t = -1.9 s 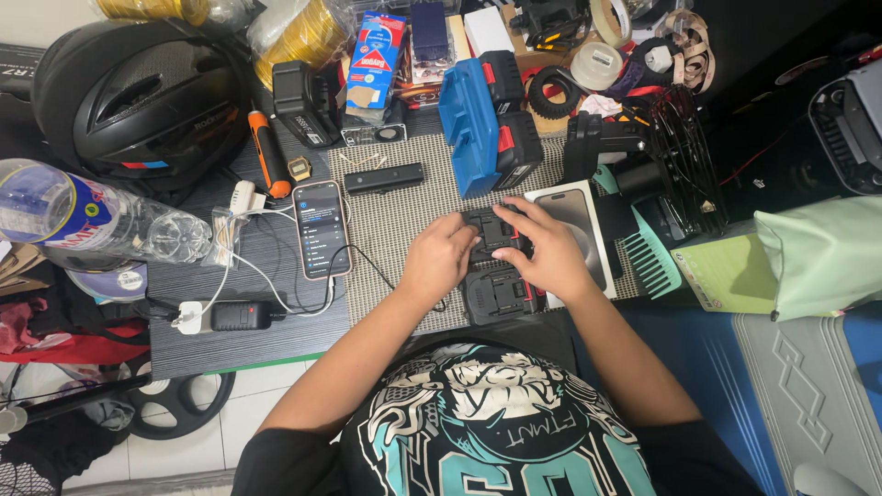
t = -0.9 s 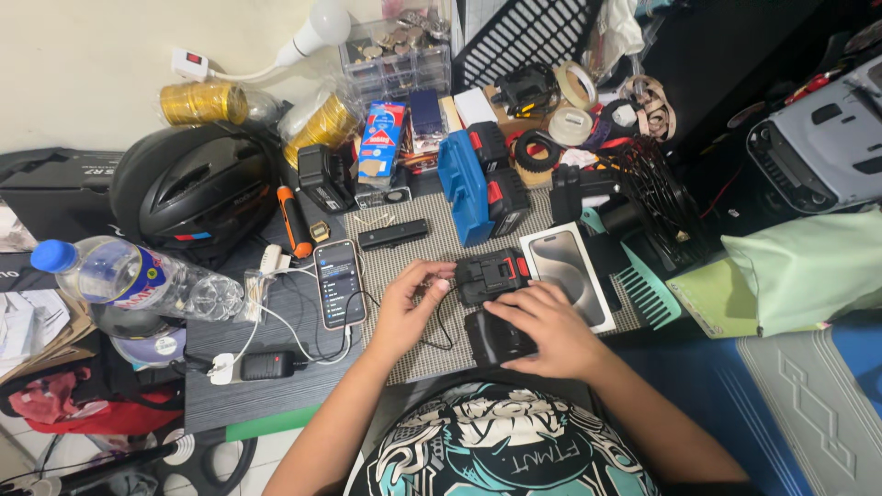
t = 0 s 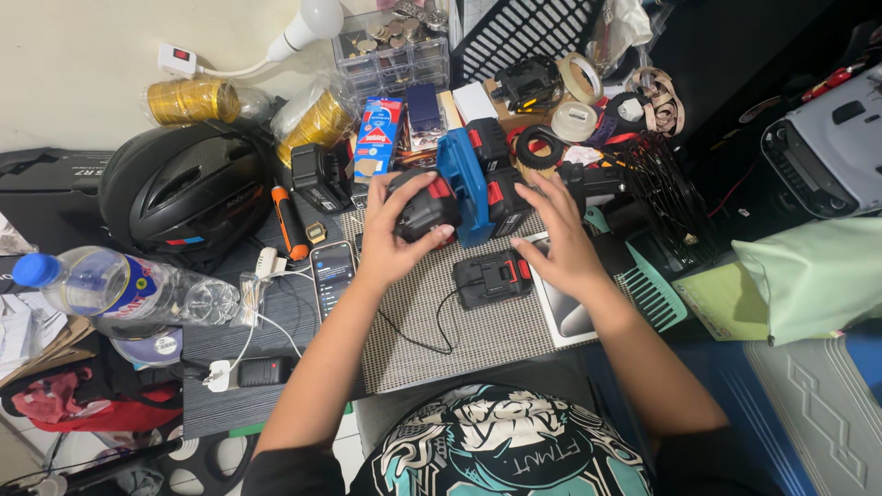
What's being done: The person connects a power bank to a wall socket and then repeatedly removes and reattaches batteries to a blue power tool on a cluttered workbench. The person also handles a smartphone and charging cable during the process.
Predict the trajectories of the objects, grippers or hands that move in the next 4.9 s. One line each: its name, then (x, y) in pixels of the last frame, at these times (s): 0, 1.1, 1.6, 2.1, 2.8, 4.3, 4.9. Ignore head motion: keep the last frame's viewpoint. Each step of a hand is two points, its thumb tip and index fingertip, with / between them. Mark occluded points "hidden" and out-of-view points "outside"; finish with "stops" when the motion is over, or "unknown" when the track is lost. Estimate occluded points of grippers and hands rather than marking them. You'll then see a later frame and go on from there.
black and red battery pack: (422, 205) (450, 205) (449, 215) hidden hidden (437, 221) (437, 221)
black and red battery pack: (506, 201) (506, 201) (506, 201) (506, 195) (534, 176) (507, 336) (502, 342)
left hand: (449, 234)/(430, 177) (468, 232)/(461, 187) (469, 243)/(464, 201) (488, 234)/(482, 173) (505, 245)/(481, 165) (497, 378)/(491, 311) (470, 314)/(455, 294)
right hand: (515, 242)/(519, 188) (496, 248)/(499, 185) (496, 248)/(497, 187) (495, 198)/(520, 154) (553, 167)/(571, 127) (527, 365)/(510, 305) (512, 323)/(509, 284)

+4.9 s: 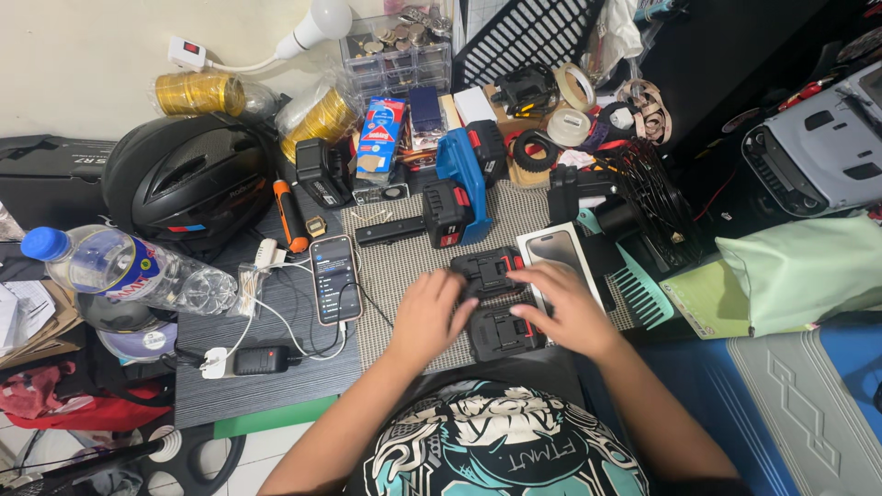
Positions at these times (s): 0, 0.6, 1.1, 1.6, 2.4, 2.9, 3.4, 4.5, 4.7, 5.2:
black and red battery pack: (488, 271) (489, 278) (491, 277) (484, 267) (484, 267) (484, 267) (484, 267) (486, 281) (488, 281) (461, 285)
black charging cable: (383, 316) (429, 344) (425, 342) (378, 300) (388, 294) (388, 298) (392, 304) (424, 343) stops
left hand: (473, 304)/(459, 285) (474, 286)/(467, 274) (467, 287)/(459, 283) (462, 306)/(461, 298) (465, 340)/(463, 329) (476, 338)/(476, 327) (480, 341)/(481, 329) (443, 294)/(446, 279) (430, 284)/(441, 273) (437, 287)/(446, 235)
right hand: (514, 314)/(512, 276) (489, 303)/(479, 255) (490, 302)/(479, 255) (473, 304)/(469, 289) (499, 372)/(487, 303) (495, 359)/(486, 302) (495, 358)/(487, 303) (500, 307)/(476, 252) (508, 305)/(478, 255) (500, 305)/(480, 251)

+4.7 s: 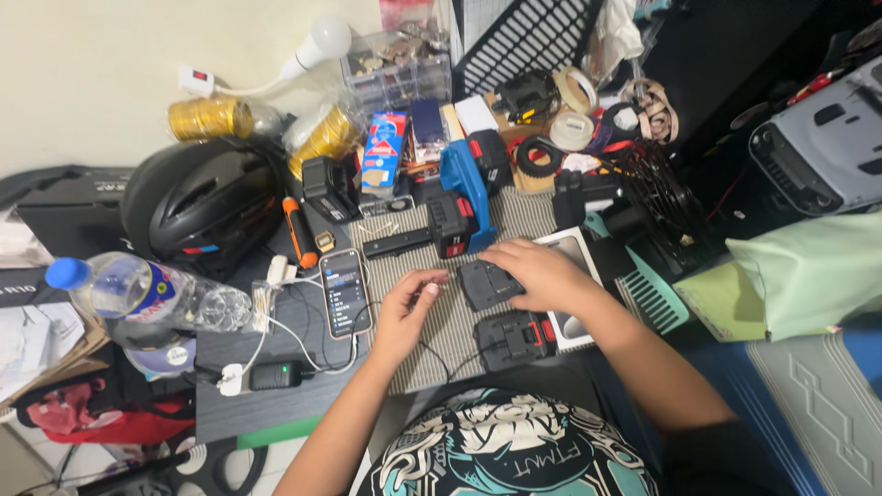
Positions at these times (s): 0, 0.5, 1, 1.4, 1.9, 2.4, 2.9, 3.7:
black and red battery pack: (493, 281) (462, 287) (458, 261) (434, 188) (428, 150) (436, 158) (438, 168) hidden
left hand: (435, 287)/(445, 275) (438, 289)/(448, 238) (480, 324)/(448, 221) (465, 243)/(433, 165) (451, 176)/(433, 127) (456, 183)/(441, 137) (444, 167)/(448, 149) (477, 199)/(450, 127)
right hand: (514, 304)/(482, 255) (503, 305)/(477, 253) (484, 301)/(478, 224) (468, 235)/(463, 149) (479, 215)/(490, 152) (477, 219)/(482, 161) (476, 218)/(483, 160) (468, 155)/(496, 132)

